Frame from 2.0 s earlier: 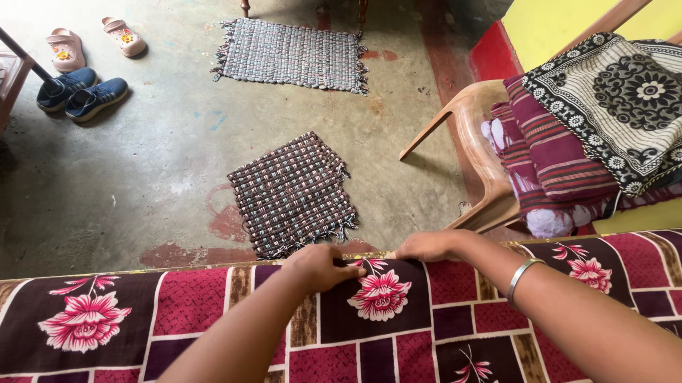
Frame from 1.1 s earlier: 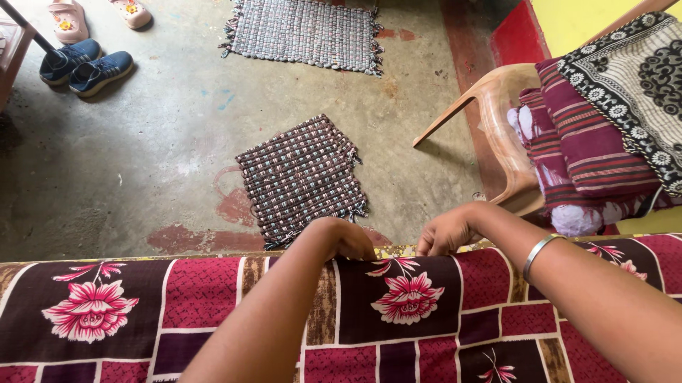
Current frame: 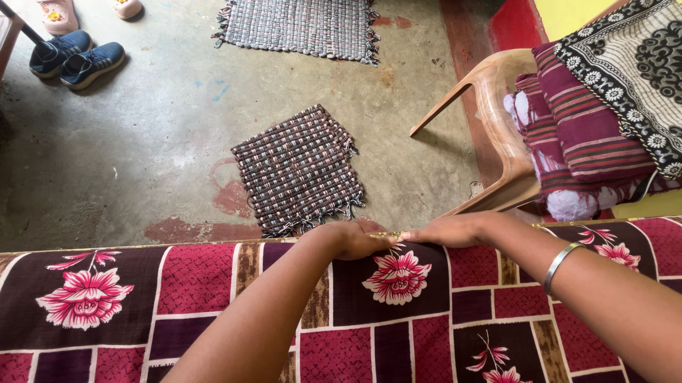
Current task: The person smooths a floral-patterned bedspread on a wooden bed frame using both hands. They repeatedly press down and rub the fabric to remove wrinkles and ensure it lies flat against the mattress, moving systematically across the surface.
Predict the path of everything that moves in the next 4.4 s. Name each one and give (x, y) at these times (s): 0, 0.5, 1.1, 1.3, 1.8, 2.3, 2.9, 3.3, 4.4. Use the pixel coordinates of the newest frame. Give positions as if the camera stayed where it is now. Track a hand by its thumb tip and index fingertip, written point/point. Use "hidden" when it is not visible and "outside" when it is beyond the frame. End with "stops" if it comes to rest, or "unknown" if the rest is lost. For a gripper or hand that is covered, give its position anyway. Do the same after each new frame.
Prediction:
maroon floral patchwork bedspread: (352, 314) (344, 319) (265, 331) (200, 360) outside outside outside outside outside
left hand: (394, 246)/(372, 235) (396, 299)/(351, 268) outside/(347, 344) (172, 325)/(179, 296) outside/(31, 372) outside outside outside outside
right hand: (404, 238)/(412, 236) (395, 261)/(419, 265) (320, 307)/(319, 275) (242, 347)/(230, 312) outside outside/(32, 382) outside outside outside

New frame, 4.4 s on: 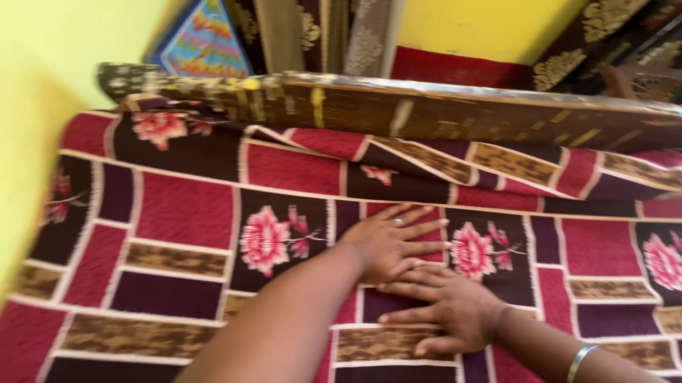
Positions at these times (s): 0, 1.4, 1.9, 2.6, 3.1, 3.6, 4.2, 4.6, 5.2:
maroon floral patchwork bedspread: (341, 255) (313, 222) (317, 227) (326, 229) (325, 228) (337, 218) (361, 199) (369, 190) (368, 150)
left hand: (421, 264)/(447, 243) (238, 129)/(239, 113) (239, 75)/(239, 67) (271, 140)/(273, 118) (272, 137)/(262, 144) (195, 135)/(211, 122) (168, 134)/(184, 122) (194, 125)/(201, 118) (167, 69)/(143, 25)
right hand: (417, 352)/(384, 320) (404, 156)/(408, 145) (412, 161)/(420, 155) (460, 121)/(470, 102) (434, 157)/(428, 150) (404, 195)/(405, 183) (479, 163)/(477, 147) (528, 111)/(519, 125) (461, 65)/(474, 41)

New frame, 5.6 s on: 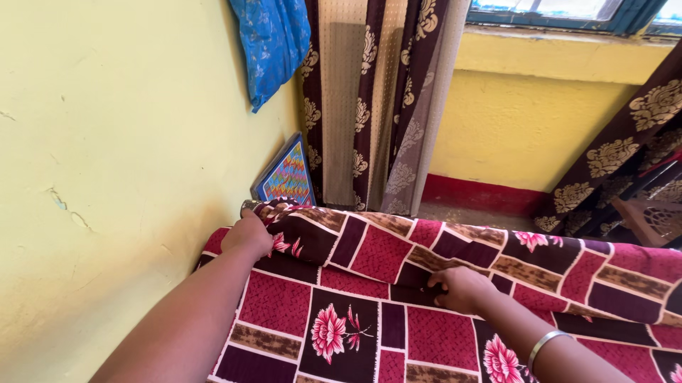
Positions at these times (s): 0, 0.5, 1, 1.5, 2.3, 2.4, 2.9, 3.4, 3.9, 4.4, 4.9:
maroon floral patchwork bedspread: (405, 303) (394, 300) (382, 306) (381, 296) (373, 296) (373, 295) (384, 297) (379, 309) (380, 310) (373, 311) (357, 319)
left hand: (264, 238)/(250, 223) (262, 217)/(252, 211) (227, 205)/(222, 200) (319, 291)/(326, 266) (325, 254)/(313, 237) (327, 252)/(316, 235) (320, 249)/(295, 255) (294, 262)/(287, 242) (265, 255)/(254, 242) (272, 241)/(260, 242) (225, 194)/(233, 227)
right hand: (437, 298)/(433, 284) (431, 273)/(437, 253) (424, 263)/(436, 235) (385, 298)/(383, 280) (367, 251)/(381, 258) (364, 252)/(379, 261) (363, 265)/(378, 270) (365, 278)/(393, 292) (368, 285)/(360, 274) (360, 266)/(369, 257) (391, 238)/(404, 252)

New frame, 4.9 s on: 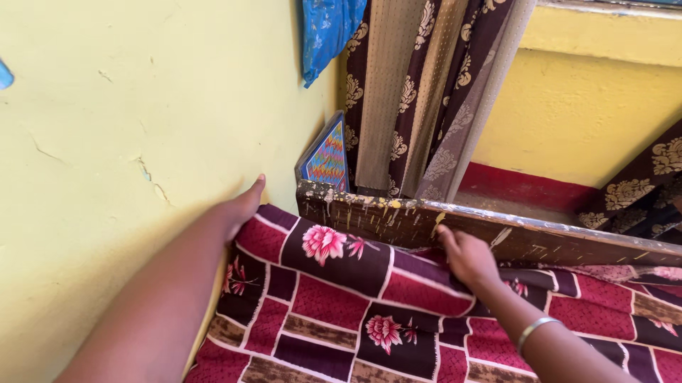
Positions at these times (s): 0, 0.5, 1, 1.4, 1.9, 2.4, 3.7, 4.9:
maroon floral patchwork bedspread: (405, 314) (444, 326) (474, 353) (519, 363) (540, 364) (537, 357) (552, 360) (520, 349)
left hand: (261, 176)/(264, 211) (352, 273)/(347, 235) (411, 323)/(418, 294) (515, 357)/(514, 320) (579, 331)/(561, 287) (625, 345)/(588, 286) (611, 319)/(558, 290) (589, 321)/(589, 301)
right hand: (441, 229)/(449, 243) (494, 297)/(488, 275) outside/(655, 363) (633, 364)/(612, 329) (659, 327)/(652, 297) (634, 303)/(634, 295) (643, 317)/(636, 318) (669, 281)/(665, 277)

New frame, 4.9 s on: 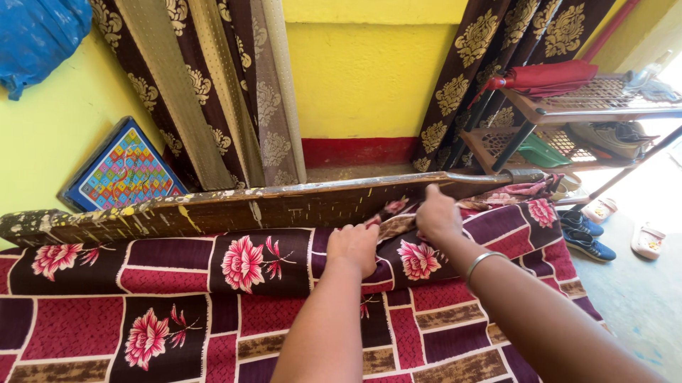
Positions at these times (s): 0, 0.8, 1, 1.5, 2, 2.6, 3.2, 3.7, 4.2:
maroon floral patchwork bedspread: (320, 303) (327, 307) (331, 309) (350, 308) (356, 310) (349, 307) (348, 305) (335, 302) (342, 300)
left hand: (369, 258)/(370, 239) (370, 260)/(362, 249) (379, 259)/(358, 253) (375, 218)/(376, 222) (374, 247)/(368, 247) (399, 228)/(380, 240) (411, 243)/(387, 245) (286, 236)/(284, 234) (356, 230)/(342, 229)
right hand: (431, 201)/(432, 198) (413, 235)/(427, 208) (417, 240)/(445, 231) (429, 245)/(453, 243) (447, 237)/(448, 253) (444, 234)/(443, 232) (418, 231)/(423, 228) (419, 227)/(429, 227) (419, 229)/(429, 227)

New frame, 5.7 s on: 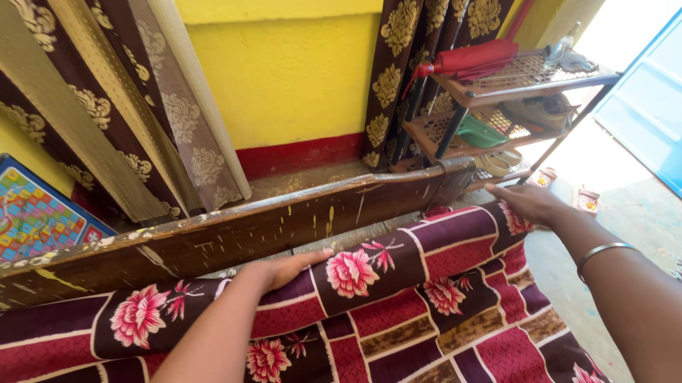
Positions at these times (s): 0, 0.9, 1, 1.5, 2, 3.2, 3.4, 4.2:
maroon floral patchwork bedspread: (352, 309) (358, 320) (357, 324) (311, 331) (286, 322) (383, 298) (410, 289) (415, 275)
left hand: (330, 252)/(317, 266) (333, 337)/(326, 285) (338, 340)/(326, 283) (307, 348)/(295, 292) (234, 338)/(221, 296) (438, 282)/(437, 240) (431, 280)/(431, 239) (427, 282)/(428, 241)
right hand: (489, 187)/(498, 204) (505, 201)/(527, 202) (502, 203)/(524, 200) (359, 299)/(351, 264) (328, 322)/(311, 295) (511, 222)/(511, 219) (509, 250)/(504, 257) (498, 220)/(488, 222)

